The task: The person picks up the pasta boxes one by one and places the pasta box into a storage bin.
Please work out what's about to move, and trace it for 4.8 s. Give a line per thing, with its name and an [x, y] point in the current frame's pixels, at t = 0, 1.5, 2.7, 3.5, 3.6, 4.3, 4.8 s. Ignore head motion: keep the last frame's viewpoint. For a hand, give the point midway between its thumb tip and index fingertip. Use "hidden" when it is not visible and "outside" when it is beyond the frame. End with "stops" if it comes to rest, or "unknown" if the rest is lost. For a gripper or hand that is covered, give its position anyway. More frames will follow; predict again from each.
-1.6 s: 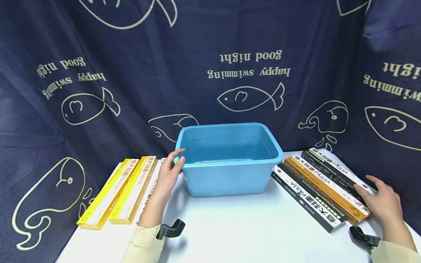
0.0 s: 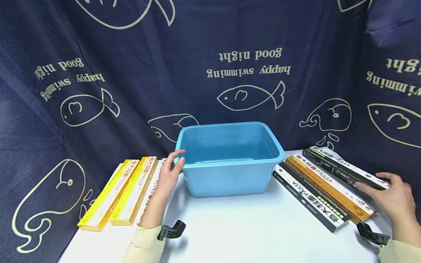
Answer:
black pasta box: [343, 170] [353, 151] [337, 124] [288, 120] [284, 120] [261, 121] [246, 125]
right hand: [377, 181] [395, 152] [396, 126] [340, 113] [334, 112] [303, 107] [281, 109]

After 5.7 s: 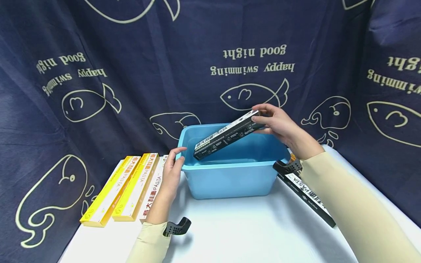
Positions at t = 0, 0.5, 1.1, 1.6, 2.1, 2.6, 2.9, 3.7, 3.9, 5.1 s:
black pasta box: [228, 135] [222, 141] [218, 147] [219, 147] [220, 147] [223, 148] [225, 148] [228, 161] stops
right hand: [254, 113] [244, 119] [239, 124] [242, 126] [245, 128] [252, 130] [252, 131] [263, 125] [270, 124] [315, 148]

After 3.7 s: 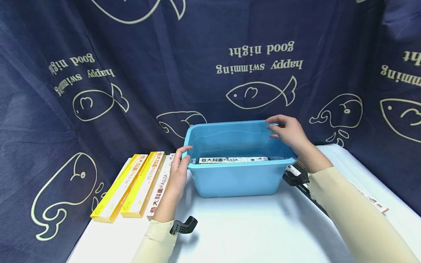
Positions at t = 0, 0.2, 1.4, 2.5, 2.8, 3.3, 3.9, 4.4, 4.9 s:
orange pasta box: [376, 205] [376, 205] [376, 205] [376, 205] [376, 205] [376, 205] [336, 183] stops
right hand: [270, 124] [277, 123] [324, 147] [345, 174] [352, 180] [353, 185] [352, 192] [355, 192] [362, 188]

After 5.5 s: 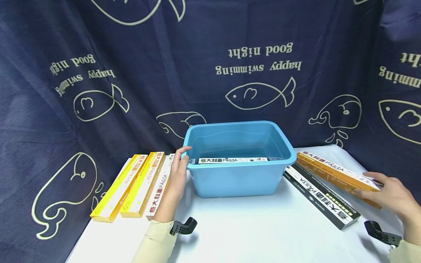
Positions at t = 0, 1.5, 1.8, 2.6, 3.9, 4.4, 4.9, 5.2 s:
orange pasta box: [338, 176] [345, 165] [345, 165] [345, 163] [347, 140] [346, 132] [336, 129] [325, 129]
right hand: [367, 184] [378, 169] [379, 169] [379, 164] [389, 143] [391, 135] [381, 129] [373, 126]

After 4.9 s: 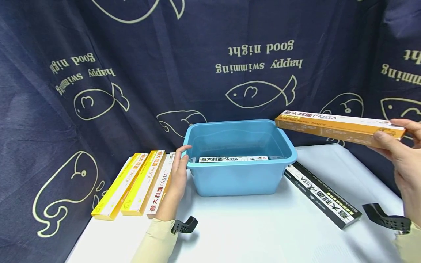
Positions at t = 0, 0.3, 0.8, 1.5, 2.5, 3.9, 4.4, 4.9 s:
orange pasta box: [337, 128] [327, 128] [308, 129] [280, 135] [248, 145] [238, 153] stops
right hand: [383, 128] [375, 125] [358, 124] [324, 127] [283, 132] [255, 143] [250, 146] [252, 145]

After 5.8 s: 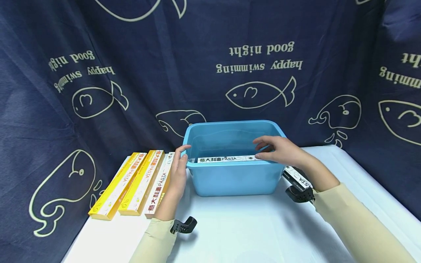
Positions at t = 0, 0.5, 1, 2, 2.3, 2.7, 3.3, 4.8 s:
right hand: [255, 150] [255, 150] [263, 144] [293, 144] [301, 149] [313, 156] [321, 166] [326, 192]

